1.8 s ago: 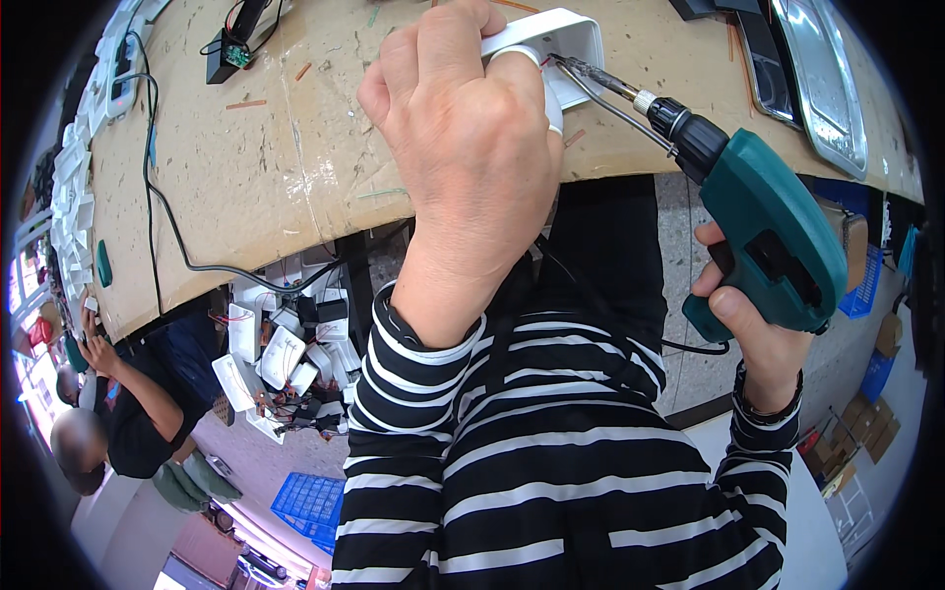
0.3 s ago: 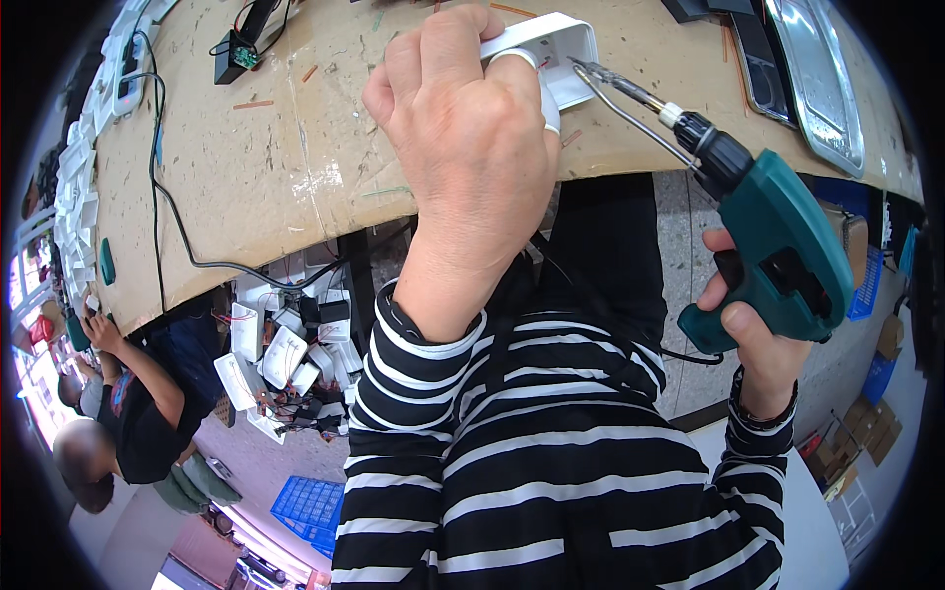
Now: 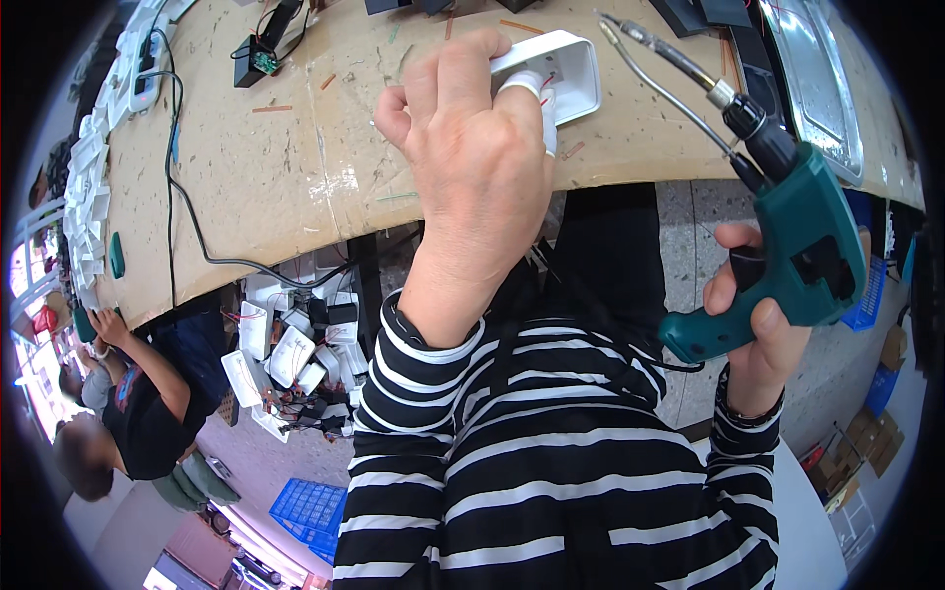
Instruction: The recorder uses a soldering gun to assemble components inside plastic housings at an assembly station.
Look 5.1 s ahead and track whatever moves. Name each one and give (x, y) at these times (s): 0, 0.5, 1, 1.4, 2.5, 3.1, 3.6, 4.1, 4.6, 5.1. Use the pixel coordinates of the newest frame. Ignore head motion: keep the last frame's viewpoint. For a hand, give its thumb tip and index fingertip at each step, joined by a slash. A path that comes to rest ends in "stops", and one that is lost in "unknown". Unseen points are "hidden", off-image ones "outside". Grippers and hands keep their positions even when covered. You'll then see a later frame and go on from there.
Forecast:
green soldering gun: (800, 236) (715, 132) (705, 116) (727, 127) (750, 226) (749, 208) (751, 205) (750, 207) stops
white plastic housing: (537, 80) (531, 80) (518, 80) (518, 80) (535, 74) stops
left hand: (527, 110)/(514, 116) (547, 137)/(527, 150) (548, 170)/(558, 140) (547, 167)/(546, 139) (517, 95)/(513, 96) (522, 97)/(514, 103) (523, 98)/(515, 105) (522, 99)/(516, 106) (524, 95)/(516, 104) (524, 92)/(515, 92)
right hand: (765, 304)/(760, 196) (718, 213)/(641, 97) (703, 170)/(639, 96) (720, 181)/(653, 101) (718, 289)/(727, 194) (713, 273)/(725, 177) (714, 269)/(725, 180) (707, 273)/(721, 191) (705, 271)/(721, 194) (707, 278)/(720, 199)

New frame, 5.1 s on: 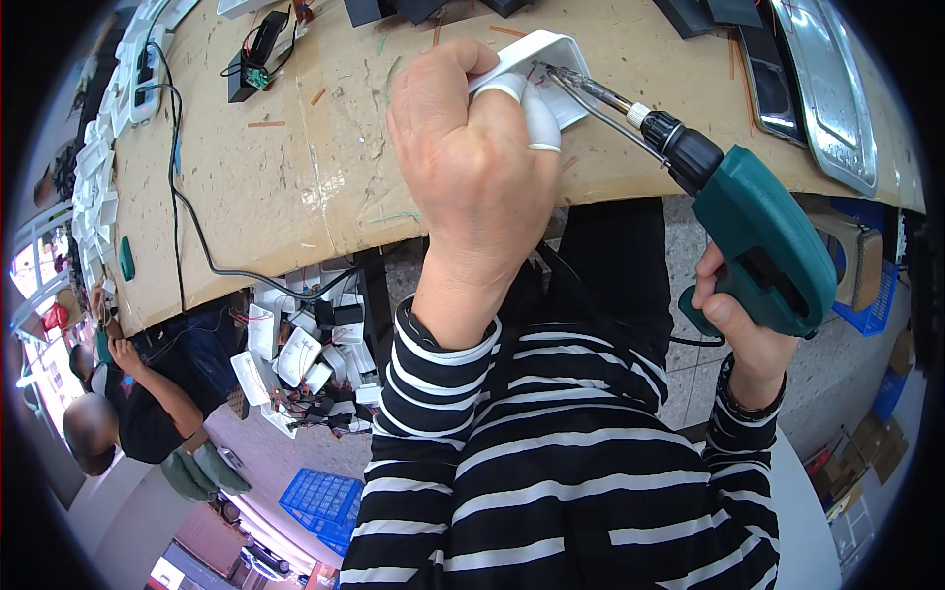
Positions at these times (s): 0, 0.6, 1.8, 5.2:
green soldering gun: (756, 233) (750, 224) (763, 249) (875, 203)
left hand: (514, 104)/(503, 106) (516, 97)/(506, 87) unknown
right hand: (703, 301)/(722, 215) (703, 289)/(722, 210) (706, 313)/(728, 217) (872, 280)/(835, 155)

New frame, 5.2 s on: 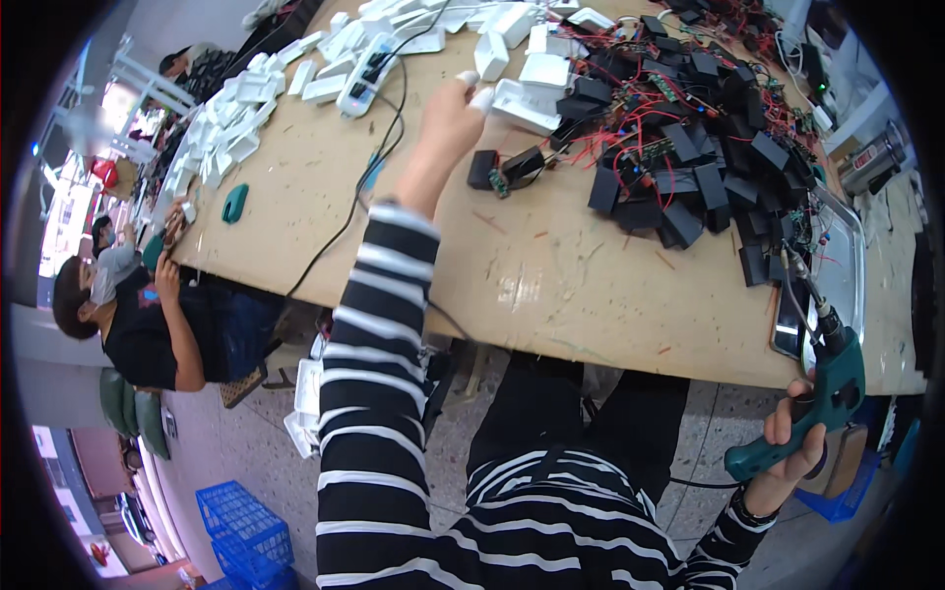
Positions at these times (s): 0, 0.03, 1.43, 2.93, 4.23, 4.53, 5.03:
green soldering gun: (830, 386) (831, 385) (814, 399) (716, 320) (753, 377) (771, 435) (720, 466)
white plastic housing: (526, 108) (522, 109) (623, 290) (623, 290) (623, 290) (662, 307) (662, 303)
black box with wired circuit board: (484, 171) (484, 171) (486, 171) (514, 307) (527, 316) (533, 317) (537, 316)
left hand: (485, 100)/(474, 81) (491, 96)/(482, 78) (490, 133)/(488, 123) (616, 324)/(629, 310) (640, 339)/(644, 329) (644, 320)/(651, 310) (650, 307)/(651, 298)
right hand: (818, 430)/(812, 362) (818, 429)/(811, 363) (799, 436)/(794, 379) (716, 345)/(686, 300) (747, 411)/(729, 351) (742, 474)/(750, 407) (677, 489)/(702, 438)

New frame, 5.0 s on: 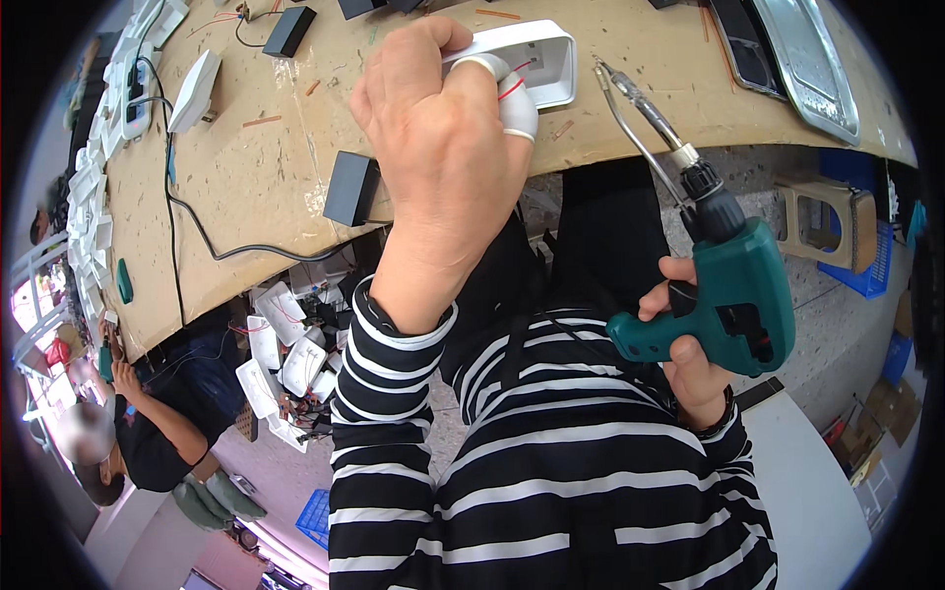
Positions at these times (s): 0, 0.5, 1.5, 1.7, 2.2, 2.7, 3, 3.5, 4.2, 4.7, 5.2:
green soldering gun: (738, 288) (708, 279) (706, 236) (705, 237) (704, 236) (704, 240) (707, 244) (709, 248) (765, 278) (770, 276) (767, 285)
left hand: (500, 85)/(491, 71) (507, 80)/(489, 71) (522, 73)/(502, 65) (521, 73)/(500, 66) (512, 76)/(489, 64) (517, 74)/(495, 67) (517, 75)/(497, 66) (519, 76)/(499, 66) (510, 99)/(478, 56) (505, 91)/(497, 64) (493, 93)/(493, 78)
right hand: (682, 347)/(694, 246) (654, 333)/(668, 247) (644, 301)/(672, 217) (640, 304)/(669, 222) (630, 312)/(653, 247) (632, 317)/(662, 234) (634, 321)/(670, 228) (637, 328)/(676, 227) (694, 346)/(730, 231) (691, 342)/(732, 230) (696, 351)/(729, 237)

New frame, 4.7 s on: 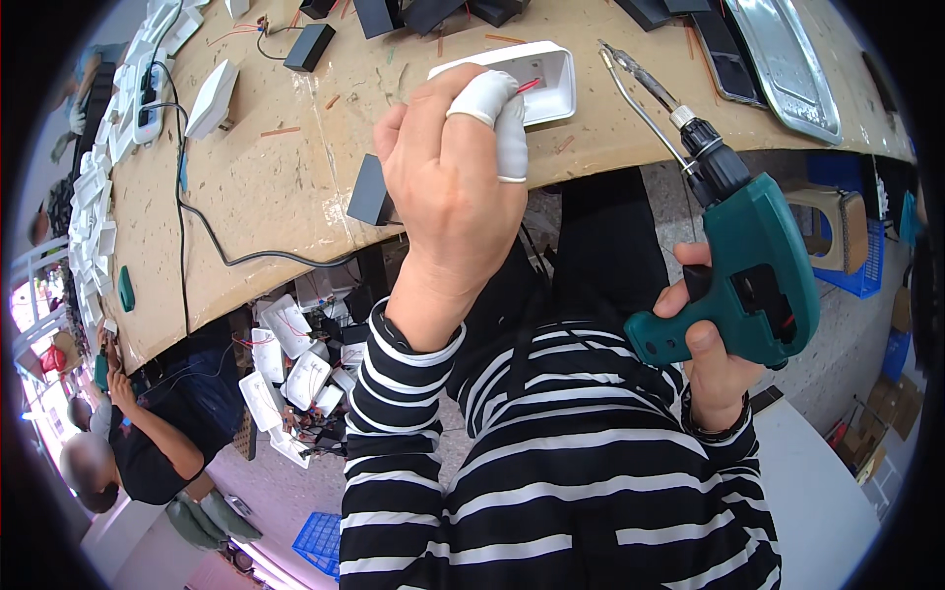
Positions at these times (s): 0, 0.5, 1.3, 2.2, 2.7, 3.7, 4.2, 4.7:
green soldering gun: (758, 263) (756, 271) (706, 268) (695, 234) stops
left hand: (515, 108)/(510, 83) (503, 110)/(504, 96) (514, 87)/(512, 72) stops
right hand: (691, 327)/(721, 226) (696, 335)/(719, 234) (636, 344)/(661, 248) (630, 303)/(651, 237) (629, 306)/(646, 245) (629, 306)/(659, 224) (627, 309)/(654, 222) (623, 305)/(652, 220)

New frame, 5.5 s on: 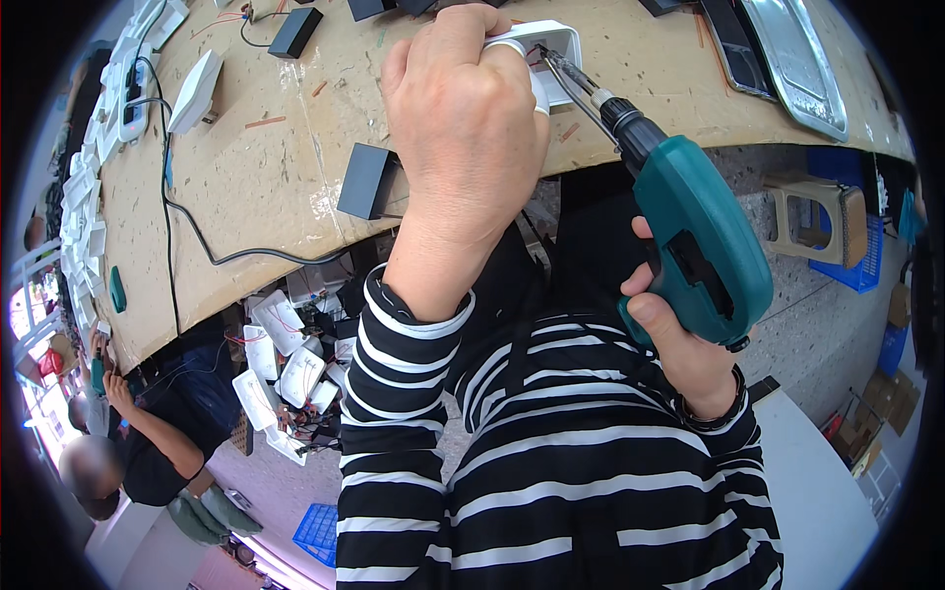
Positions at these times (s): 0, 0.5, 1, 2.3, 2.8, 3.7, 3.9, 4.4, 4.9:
green soldering gun: (698, 230) (698, 236) (697, 242) (771, 246) (764, 221) (752, 181) (765, 167) (800, 170) (809, 200)
white plastic housing: (521, 65) (518, 64) (518, 64) (529, 60) (215, 360) (274, 330) stops
white plastic housing: (195, 91) (195, 91) (195, 91) (195, 91) (195, 91) (195, 91) (195, 91) (251, 124) (476, 55)
black box with wired circuit board: (366, 181) (366, 181) (366, 181) (351, 189) (326, 323) hidden hidden hidden hidden
left hand: (516, 67)/(515, 49) (510, 66)/(513, 50) (509, 70)/(513, 50) (491, 81)/(489, 64) (224, 357)/(212, 347) (266, 339)/(253, 335) (182, 266)/(160, 246) (290, 119)/(272, 134) (546, 104)/(520, 80)

